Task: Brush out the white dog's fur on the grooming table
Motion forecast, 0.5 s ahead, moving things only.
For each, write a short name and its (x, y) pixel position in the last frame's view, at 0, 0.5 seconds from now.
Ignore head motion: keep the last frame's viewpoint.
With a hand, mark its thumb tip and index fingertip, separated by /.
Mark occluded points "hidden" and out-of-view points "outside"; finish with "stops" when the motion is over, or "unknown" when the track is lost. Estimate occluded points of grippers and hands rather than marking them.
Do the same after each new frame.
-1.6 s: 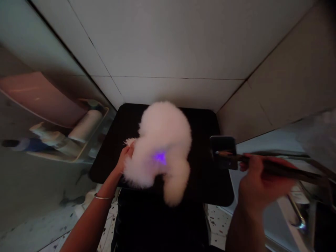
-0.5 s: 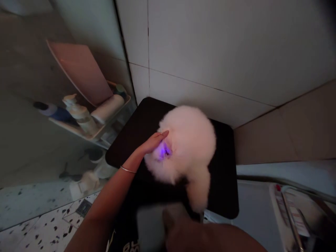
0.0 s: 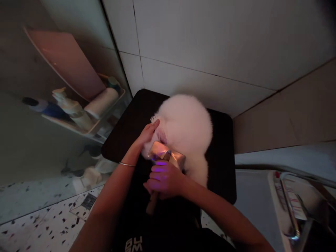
slicker brush with wooden handle: (167, 156) (161, 208)
right hand: (147, 209)/(153, 205) (149, 230)/(161, 223)

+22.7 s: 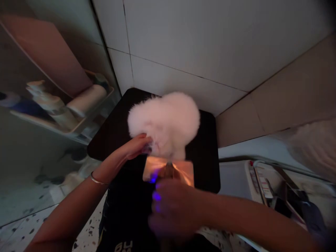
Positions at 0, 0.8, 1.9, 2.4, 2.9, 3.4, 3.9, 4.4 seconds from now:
slicker brush with wooden handle: (169, 172) (176, 185) (175, 170) (172, 149) (178, 206) (174, 154) (179, 175) (180, 171)
right hand: (157, 223)/(166, 220) (170, 250)/(172, 240) (167, 217)/(169, 212) (157, 182)/(160, 185) (170, 242)/(182, 238) (170, 202)/(166, 191) (163, 222)/(169, 221) (175, 237)/(176, 224)

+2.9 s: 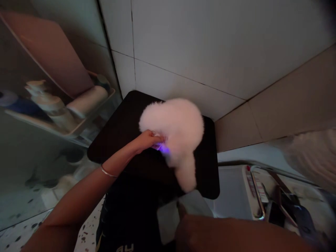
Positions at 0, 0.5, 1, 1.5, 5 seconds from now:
slicker brush with wooden handle: (182, 211) (177, 159) (182, 180) (183, 176) (150, 148)
fluffy white dog: (173, 124) (173, 124) (176, 128) (176, 127) (156, 121)
right hand: (176, 250)/(187, 245) (174, 208)/(170, 197) (168, 229)/(173, 228) (181, 244)/(182, 231) (130, 190)/(140, 185)

